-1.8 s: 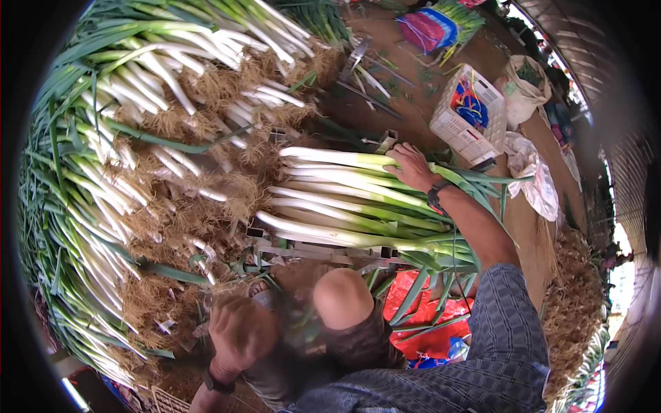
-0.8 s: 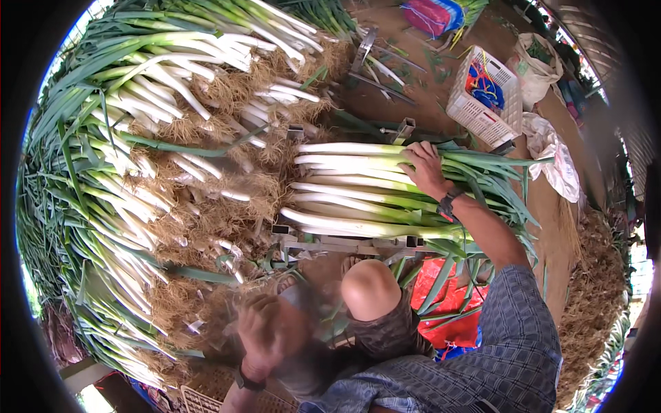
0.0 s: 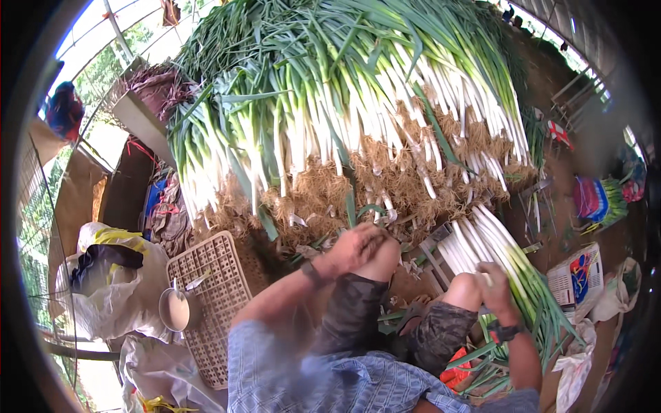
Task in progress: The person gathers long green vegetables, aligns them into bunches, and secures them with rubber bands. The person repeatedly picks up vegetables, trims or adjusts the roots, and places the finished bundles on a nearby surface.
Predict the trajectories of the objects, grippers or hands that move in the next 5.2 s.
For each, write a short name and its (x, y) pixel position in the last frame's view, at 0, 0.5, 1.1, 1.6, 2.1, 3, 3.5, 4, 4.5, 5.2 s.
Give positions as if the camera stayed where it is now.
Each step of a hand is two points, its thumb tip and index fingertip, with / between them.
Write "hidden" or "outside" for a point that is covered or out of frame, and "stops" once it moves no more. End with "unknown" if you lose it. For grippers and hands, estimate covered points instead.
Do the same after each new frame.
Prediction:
loose green leek leaf: hidden hidden hidden (264, 168) (323, 260) (332, 242) stops
left hand: (378, 243)/(382, 233) (265, 173)/(254, 173) (270, 146)/(260, 139) (278, 145)/(280, 142) (311, 323)/(309, 319) (297, 150)/(290, 139) (298, 147)/(286, 142) (293, 142)/(279, 130) (300, 140)/(283, 136) (293, 143)/(283, 143)
right hand: (482, 274)/(483, 267) (464, 280)/(465, 275) (461, 277)/(463, 275) (459, 277)/(460, 277) (457, 274)/(459, 272) (460, 277)/(463, 276) (457, 274)/(459, 272) stops

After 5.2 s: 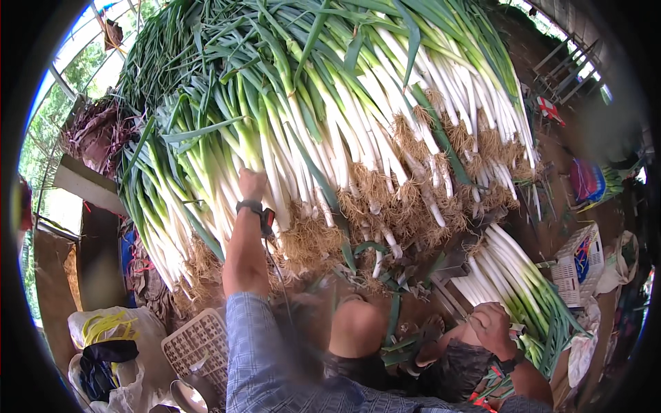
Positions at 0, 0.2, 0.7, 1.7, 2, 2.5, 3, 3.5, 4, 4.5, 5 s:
bunch of leeks with roots: (251, 163) (256, 163) (234, 172) (295, 289) (302, 274) (300, 285) (312, 280) (320, 298) (346, 312) stops
left hand: (265, 172)/(254, 172) (268, 170)/(261, 172) (252, 182)/(251, 184) (304, 281)/(322, 276) (306, 279)/(315, 274) (298, 274)/(314, 267) (332, 281)/(339, 281) (291, 244)/(304, 243) (334, 300)/(366, 294) (337, 306)/(349, 293) (352, 305)/(360, 295)
right hand: (475, 319)/(476, 318) (475, 319)/(477, 318) (474, 316)/(476, 316) (333, 331)/(335, 313) (339, 322)/(352, 306) (352, 355)/(350, 336) (416, 364)/(416, 341) (400, 386)/(390, 360) (409, 377)/(410, 353) (415, 373)/(412, 360) (380, 329)/(389, 317)

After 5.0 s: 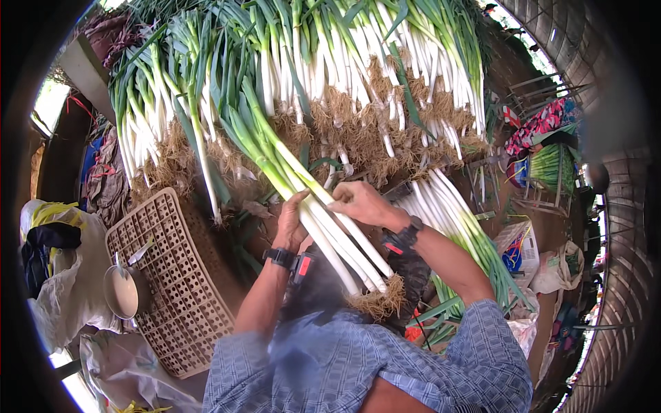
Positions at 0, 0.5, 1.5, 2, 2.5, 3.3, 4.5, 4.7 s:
bunch of leeks with roots: (299, 193) (298, 192) (298, 189) (298, 188) (297, 189) (302, 191) (480, 173) (459, 247)
left hand: (307, 190)/(314, 187) (308, 191)/(314, 187) (309, 191)/(316, 185) (310, 185)/(314, 186) (306, 182)/(313, 184) (309, 177)/(316, 184) (478, 204)/(477, 182) (440, 240)/(463, 231)
right hand: (331, 210)/(339, 206) (328, 208)/(334, 204) (320, 188)/(322, 184) (379, 209)/(379, 196) (320, 196)/(325, 196) (383, 239)/(385, 217) (389, 291)/(397, 262) (408, 325)/(441, 285)

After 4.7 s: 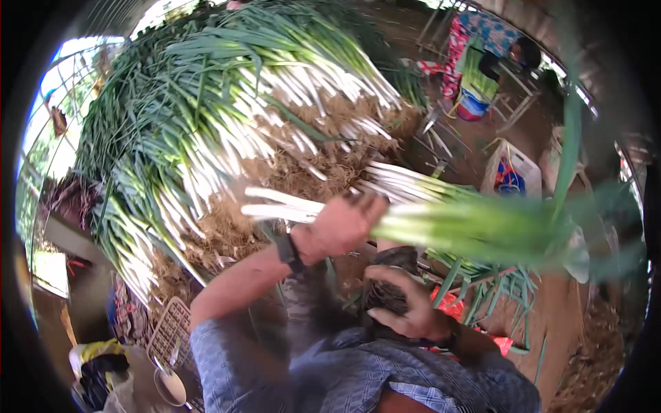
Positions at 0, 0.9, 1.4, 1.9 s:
bunch of leeks with roots: (387, 220) (376, 277) (362, 258) (357, 275)
left hand: (367, 225)/(379, 204) (183, 195)/(176, 189) (352, 254)/(352, 255) (300, 217)/(306, 226)
right hand: (371, 315)/(377, 264) (384, 309)/(377, 278) (363, 283)/(365, 261) (353, 295)/(365, 275)

